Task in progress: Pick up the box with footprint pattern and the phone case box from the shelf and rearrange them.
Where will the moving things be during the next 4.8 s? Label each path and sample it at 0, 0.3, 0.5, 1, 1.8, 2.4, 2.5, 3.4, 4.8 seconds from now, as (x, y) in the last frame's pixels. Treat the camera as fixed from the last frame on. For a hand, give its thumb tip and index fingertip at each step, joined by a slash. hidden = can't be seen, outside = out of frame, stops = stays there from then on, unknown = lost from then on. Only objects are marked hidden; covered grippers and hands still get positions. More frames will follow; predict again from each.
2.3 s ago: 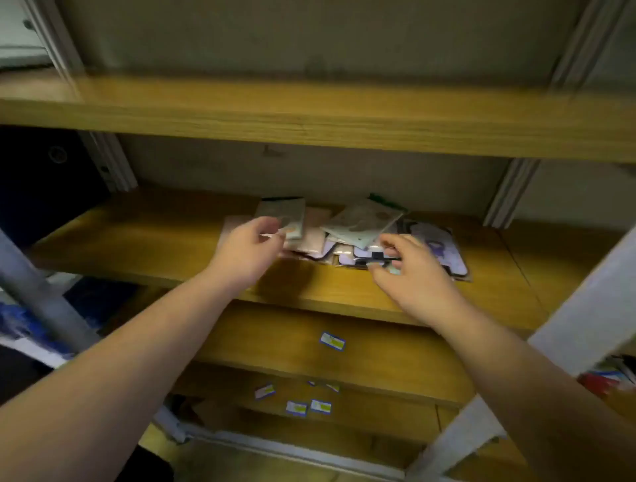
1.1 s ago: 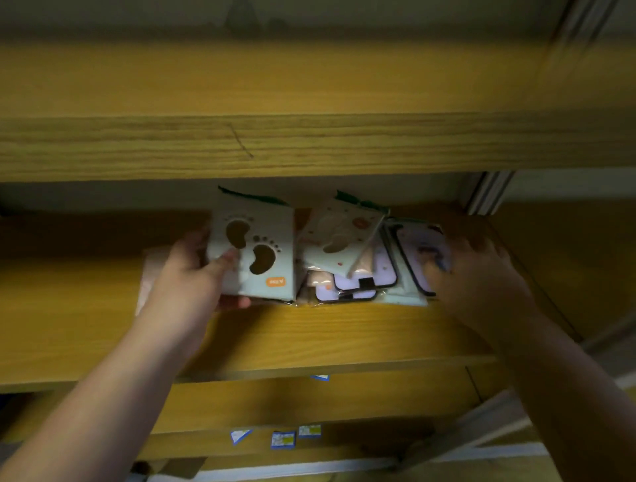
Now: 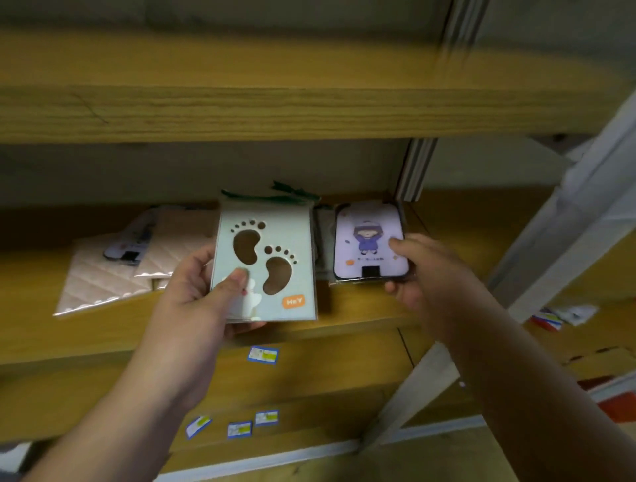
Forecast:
green footprint box with orange Hey label: (265, 260) (331, 319) (461, 379) outside (622, 229) (574, 233) (587, 232) (580, 231) (580, 231)
purple cartoon phone case box: (369, 241) (485, 290) outside outside outside outside outside outside outside
left hand: (241, 272)/(238, 244) (315, 354)/(310, 313) (473, 444)/(449, 381) outside outside/(621, 218) (597, 236)/(574, 221) (617, 233)/(594, 218) outside outside/(489, 455)
right hand: (388, 242)/(379, 245) (533, 301)/(500, 286) outside outside outside outside outside outside (624, 476)/(576, 358)

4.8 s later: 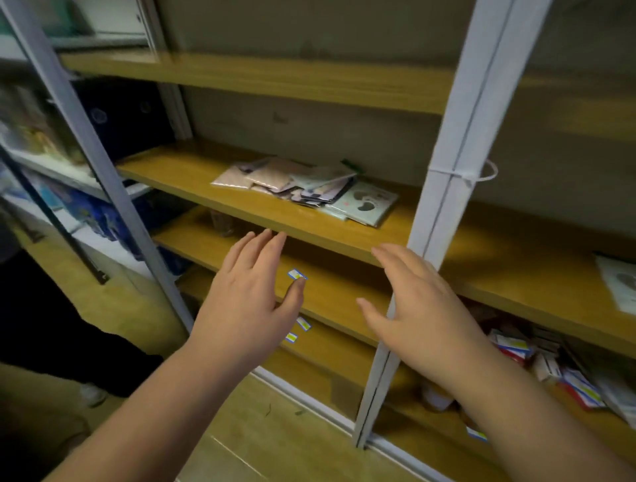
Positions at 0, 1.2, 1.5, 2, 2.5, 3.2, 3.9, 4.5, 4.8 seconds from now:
pink quilted envelope: (277, 174) (278, 171) (267, 169) (258, 162) (258, 159) (272, 164) (315, 252) (562, 355) (623, 305)
green footprint box with bear print: (324, 176) (324, 176) (324, 176) (324, 176) (328, 177) (352, 171) (392, 270) outside outside
left hand: (305, 277)/(284, 226) (272, 171)/(255, 163) (265, 171)/(261, 167) (249, 162)/(249, 158) (249, 166)/(249, 159) (265, 174)/(268, 160) (298, 255)/(308, 242) (515, 332)/(523, 311) (576, 293)/(585, 274)
right hand: (356, 293)/(370, 234) (294, 197)/(310, 174) (298, 198)/(312, 177) (307, 172)/(334, 181) (324, 174)/(360, 173) (350, 175)/(371, 174) (432, 270)/(424, 266) outside outside

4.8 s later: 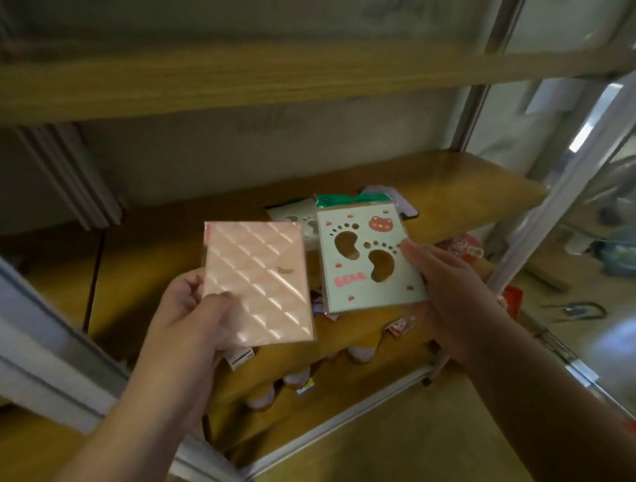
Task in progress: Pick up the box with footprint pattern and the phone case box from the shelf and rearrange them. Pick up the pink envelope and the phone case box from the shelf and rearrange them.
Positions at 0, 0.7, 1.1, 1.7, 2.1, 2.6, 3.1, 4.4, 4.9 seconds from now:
pink quilted envelope: (258, 283) (247, 251) (304, 229) (441, 186) (457, 181) (459, 189) stops
green footprint box with bear print: (369, 254) (303, 221) (310, 222) stops
left hand: (228, 289)/(221, 268) (227, 268)/(218, 249) (293, 242)/(277, 229) (433, 189)/(427, 181) (459, 183)/(440, 178) (453, 184)/(433, 170) (418, 217)/(391, 190) outside outside
right hand: (399, 243)/(388, 247) (315, 208)/(319, 210) (364, 207)/(360, 194) (508, 182)/(500, 164) (534, 188)/(524, 170) (507, 183)/(495, 166) (449, 199)/(437, 182) outside outside

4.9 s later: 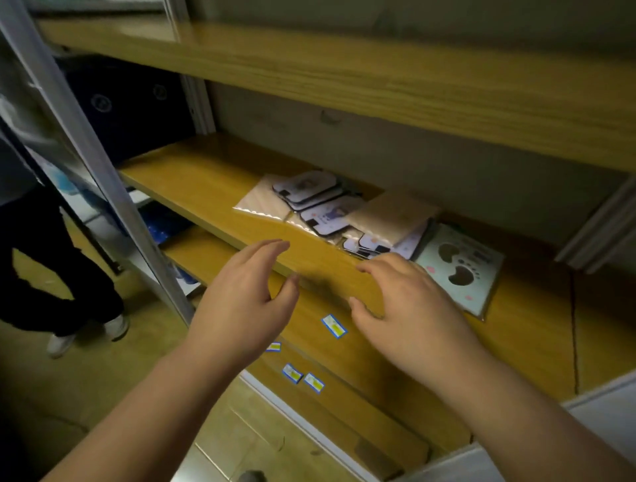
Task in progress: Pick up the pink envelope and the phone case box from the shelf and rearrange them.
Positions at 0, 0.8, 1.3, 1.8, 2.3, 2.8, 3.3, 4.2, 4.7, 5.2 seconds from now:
purple cartoon phone case box: (305, 185) (311, 187) (290, 186) (287, 199) (298, 208) (341, 247) outside outside outside outside
pink quilted envelope: (393, 216) (393, 216) (393, 216) (396, 217) (407, 227) (447, 281) outside hidden hidden outside
left hand: (299, 272)/(288, 237) (306, 190)/(293, 170) (286, 181)/(284, 176) (272, 196)/(278, 186) (286, 203)/(291, 193) (327, 244)/(332, 227) outside outside outside outside
right hand: (351, 296)/(355, 260) (311, 239)/(327, 219) (337, 243)/(359, 230) (389, 229)/(422, 239) (422, 225)/(424, 232) (472, 314)/(454, 311) unknown

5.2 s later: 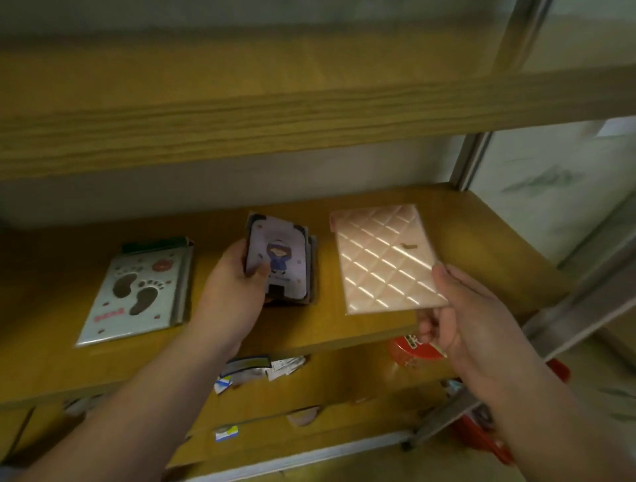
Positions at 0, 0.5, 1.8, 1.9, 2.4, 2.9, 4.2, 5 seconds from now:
pink quilted envelope: (388, 258) (416, 245) (408, 257) (402, 257) stops
left hand: (265, 257)/(263, 233) (269, 268)/(269, 249) (312, 282)/(308, 255) (312, 284)/(309, 253) (234, 311)/(215, 268) outside outside outside
right hand: (429, 267)/(408, 269) (472, 254)/(445, 255) (450, 244)/(447, 223) (433, 253)/(430, 227) (323, 288)/(323, 250) outside/(27, 360) outside outside

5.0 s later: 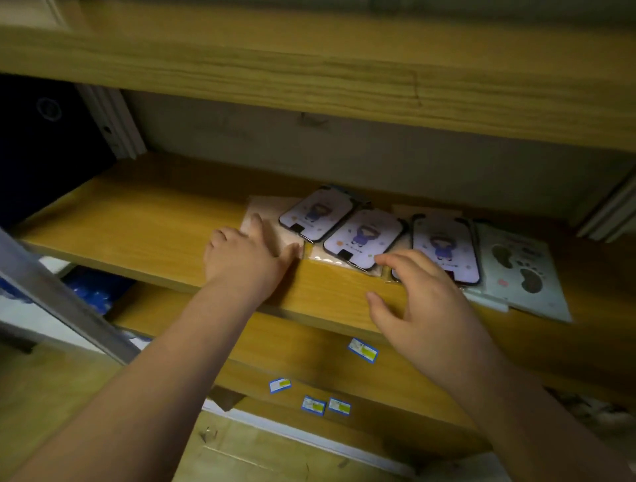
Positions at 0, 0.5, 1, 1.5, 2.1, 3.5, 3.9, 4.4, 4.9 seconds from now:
pink quilted envelope: (270, 226) (262, 223) (236, 227) (266, 233) (336, 257) outside outside outside outside
purple cartoon phone case box: (364, 238) (364, 238) (363, 237) (376, 243) (493, 305) outside outside outside outside
left hand: (298, 241)/(248, 212) (259, 235)/(227, 209) (227, 237)/(217, 217) (253, 243)/(249, 222) (320, 274)/(315, 246) outside outside outside outside
right hand: (369, 291)/(372, 252) (357, 284)/(366, 245) (344, 267)/(369, 233) (373, 270)/(374, 230) (502, 324)/(509, 309) unknown

